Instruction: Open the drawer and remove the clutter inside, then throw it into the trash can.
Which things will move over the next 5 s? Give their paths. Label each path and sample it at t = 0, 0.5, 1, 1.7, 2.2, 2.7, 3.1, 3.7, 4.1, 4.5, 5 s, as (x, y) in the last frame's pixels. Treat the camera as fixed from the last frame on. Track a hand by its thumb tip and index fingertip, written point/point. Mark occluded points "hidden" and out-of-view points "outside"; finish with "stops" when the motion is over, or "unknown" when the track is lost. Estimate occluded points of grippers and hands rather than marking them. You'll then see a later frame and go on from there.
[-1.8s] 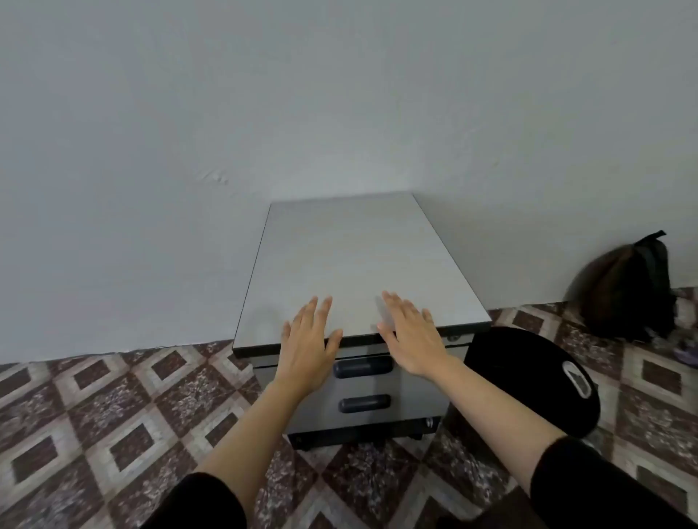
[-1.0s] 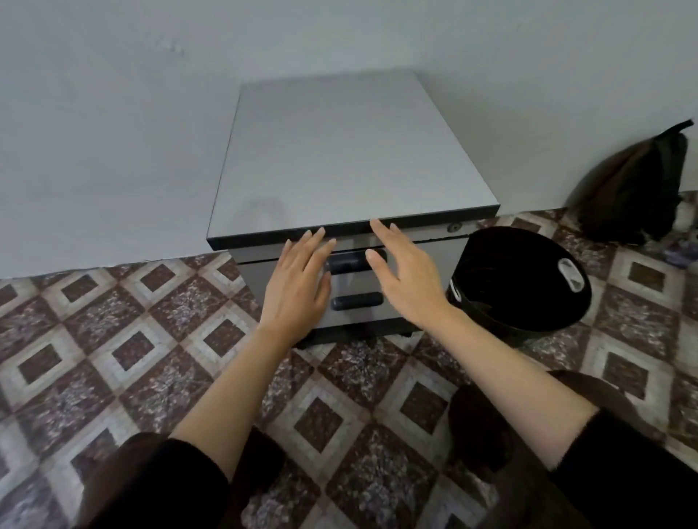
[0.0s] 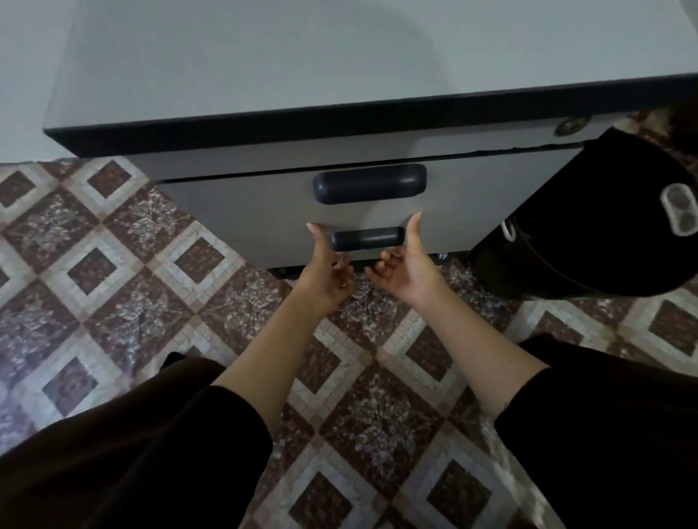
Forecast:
grey lower drawer: (366, 242) (367, 265) (379, 354) (380, 396) (382, 391) (383, 462) (382, 483) (381, 474) stops
pink and white printed packets: hidden hidden hidden hidden (336, 331) (336, 331) (336, 331) (336, 331) (344, 290) (351, 281) (335, 295)
left hand: (315, 217)/(355, 249) (337, 235)/(359, 278) (349, 330)/(357, 360) (348, 386)/(339, 353) (353, 403)/(351, 360) (359, 469)/(357, 419) (357, 486)/(358, 446) (312, 358)/(308, 337) (327, 307)/(313, 257) (339, 306)/(343, 262) (280, 329)/(312, 288)
right hand: (412, 213)/(376, 244) (388, 237)/(371, 269) (396, 328)/(393, 354) (400, 385)/(401, 343) (401, 396)/(394, 356) (399, 471)/(388, 420) (398, 490)/(390, 440) (421, 333)/(418, 322) (424, 306)/(424, 279) (433, 321)/(417, 276) (400, 339)/(433, 338)

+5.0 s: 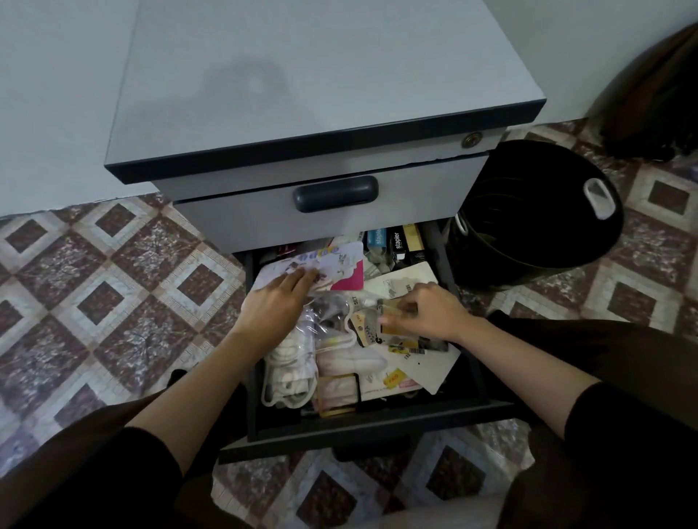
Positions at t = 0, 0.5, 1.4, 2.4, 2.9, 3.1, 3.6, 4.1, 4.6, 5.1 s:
pink and white printed packets: (316, 272) (320, 310) (322, 325) (315, 316) (310, 335) (309, 352) (403, 327) (514, 258) (527, 224) (509, 250)
yellow and black plastic package: (404, 325) (406, 324) (413, 343) (413, 339) (419, 342) (432, 339) (532, 302) (684, 248) (665, 238) (623, 226)
left hand: (277, 319)/(301, 283) (301, 361)/(311, 326) (319, 320)/(285, 288) (302, 294)/(296, 299) (289, 315)/(294, 312) (287, 329)/(297, 336) (381, 315)/(385, 282) (494, 234)/(520, 242) (523, 206)/(531, 212) (528, 192)/(523, 195)
right hand: (376, 316)/(407, 318) (390, 334)/(409, 292) (397, 340)/(414, 326) (398, 334)/(418, 330) (424, 324)/(419, 304) (442, 320)/(429, 287) (556, 295)/(544, 237) outside (695, 243)/outside (645, 229)/(647, 216)

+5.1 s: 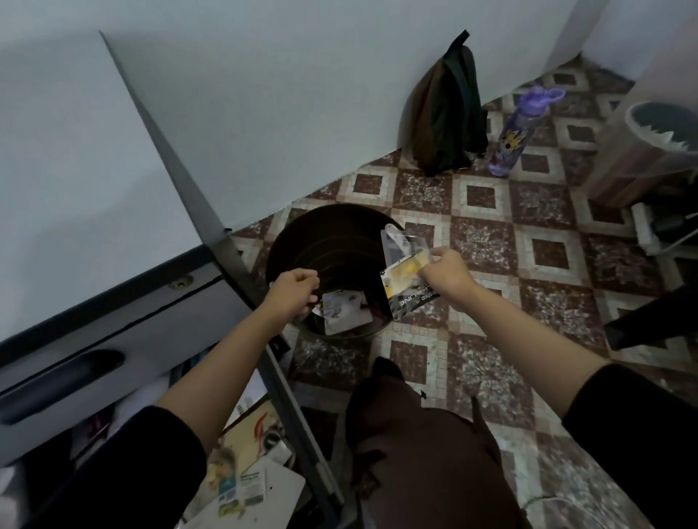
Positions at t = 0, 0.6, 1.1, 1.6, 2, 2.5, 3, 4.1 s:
yellow and black plastic package: (408, 274) (333, 311) hidden hidden hidden hidden hidden hidden
clear white-edged blister packs: outside outside outside outside outside outside outside (160, 516)
yellow and white packaging cards: (253, 469) (253, 469) (253, 469) (253, 469) (254, 481) (263, 474) (255, 483) (227, 474)
left hand: (313, 274)/(318, 272) (283, 303)/(293, 300) (161, 442)/(184, 436) outside outside/(76, 515) outside/(77, 504) outside outside/(96, 520)
right hand: (422, 274)/(425, 255) (351, 286)/(364, 278) (245, 393)/(256, 383) (192, 484)/(198, 477) (214, 466)/(209, 435) (218, 480)/(216, 423) (219, 461)/(228, 441) (211, 478)/(215, 454)

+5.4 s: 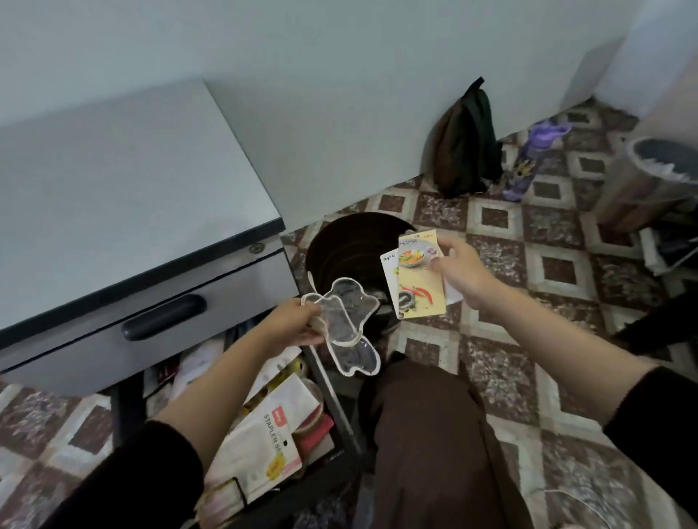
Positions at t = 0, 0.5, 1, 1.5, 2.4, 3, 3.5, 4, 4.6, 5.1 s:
clear white-edged blister packs: (345, 324) (357, 271) (360, 290) stops
yellow and white packaging cards: (418, 276) (429, 273) (415, 284) (351, 286) hidden hidden hidden hidden hidden hidden
pink stapler set packaging: (256, 449) (256, 449) (256, 449) (256, 449) (256, 449) (265, 449) (259, 457) (272, 400) (278, 402) (280, 403)
bunch of white packets and cards: (158, 510) (158, 510) (158, 510) (158, 510) (158, 510) (162, 472) (156, 467) (184, 448) (192, 441) (192, 436)
left hand: (322, 308)/(324, 311) (346, 263)/(349, 267) (339, 292)/(342, 298) (305, 337)/(310, 340) (181, 468)/(183, 481) (158, 484)/(161, 476) (147, 482)/(152, 464) (200, 471)/(175, 448) (193, 452)/(158, 423) (193, 452)/(149, 436)
right hand: (425, 263)/(427, 242) (442, 265)/(446, 251) (426, 277)/(427, 264) (386, 266)/(400, 256) (253, 409)/(254, 417) (239, 462)/(241, 404) (230, 482)/(246, 445) (246, 414)/(270, 397) (252, 410)/(268, 399) (259, 414)/(272, 404)

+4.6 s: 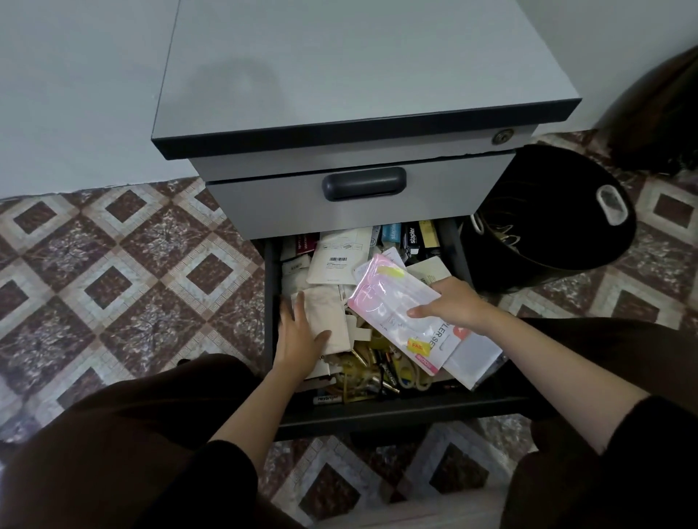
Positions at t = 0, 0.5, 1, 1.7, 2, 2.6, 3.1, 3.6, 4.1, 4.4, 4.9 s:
pink stapler set packaging: (412, 315) (414, 317) (425, 316) (427, 319) (426, 312) (408, 316) (412, 312) (429, 300) (502, 264) (604, 229) (631, 209)
bunch of white packets and cards: (323, 319) (327, 314) (319, 312) (340, 315) (341, 314) (340, 318) (333, 313) (335, 303) (394, 287) (467, 257) (512, 232)
left hand: (326, 329)/(299, 290) (329, 328)/(291, 298) (309, 317)/(291, 306) (335, 321)/(313, 308) (329, 309)/(305, 309) (341, 320)/(310, 308) (325, 312)/(314, 303) (319, 297)/(315, 282) (384, 280)/(378, 255) (470, 243)/(466, 219) (527, 207)/(515, 202)
right hand: (406, 313)/(416, 309) (410, 320)/(423, 316) (421, 320)/(430, 311) (423, 312)/(432, 297) (422, 304)/(428, 290) (401, 312)/(412, 289) (407, 300)/(420, 281) (439, 295)/(451, 261) (540, 262)/(542, 220) (674, 218)/(673, 196) outside

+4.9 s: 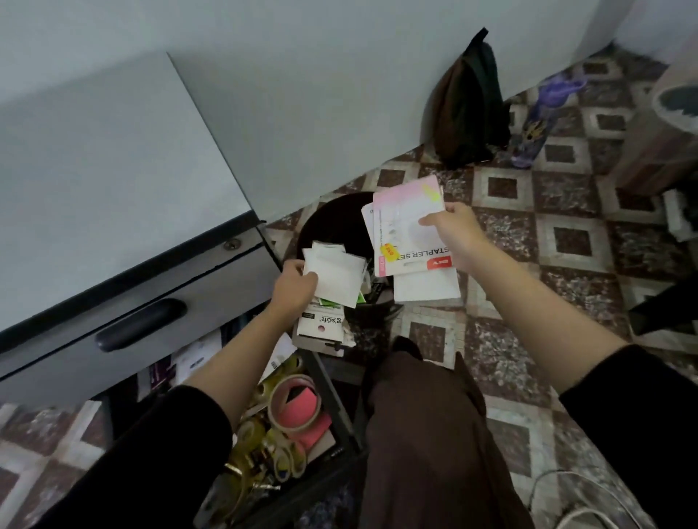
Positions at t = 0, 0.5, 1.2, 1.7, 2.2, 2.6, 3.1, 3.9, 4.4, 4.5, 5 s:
pink stapler set packaging: (412, 231) (432, 240) (383, 247) (361, 276) stops
bunch of white packets and cards: (333, 286) (352, 262) (382, 285) stops
translucent white wrappers: hidden hidden hidden (172, 414) (172, 414) (172, 414) (172, 414) (188, 436) (196, 432) (200, 431) (199, 439)
small clear plastic blister: hidden hidden hidden hidden hidden (252, 434) (252, 434) (251, 445) (270, 417) (269, 414) (281, 411)
left hand: (310, 275)/(308, 269) (336, 262)/(334, 264) (311, 263)/(319, 259) (303, 284)/(309, 278) (210, 392)/(211, 398) (175, 484)/(169, 451) (215, 476)/(196, 432) (194, 488)/(189, 444) (194, 433)/(144, 432) (199, 427)/(150, 426) (215, 461)/(152, 435)
right hand: (422, 219)/(426, 210) (441, 225)/(446, 222) (381, 234)/(388, 233) (364, 246)/(369, 252) (249, 343)/(255, 351) (231, 418)/(233, 398) (233, 423)/(234, 418) (247, 447)/(237, 459) (250, 393)/(247, 402) (248, 391)/(247, 400) (247, 407)/(252, 402)

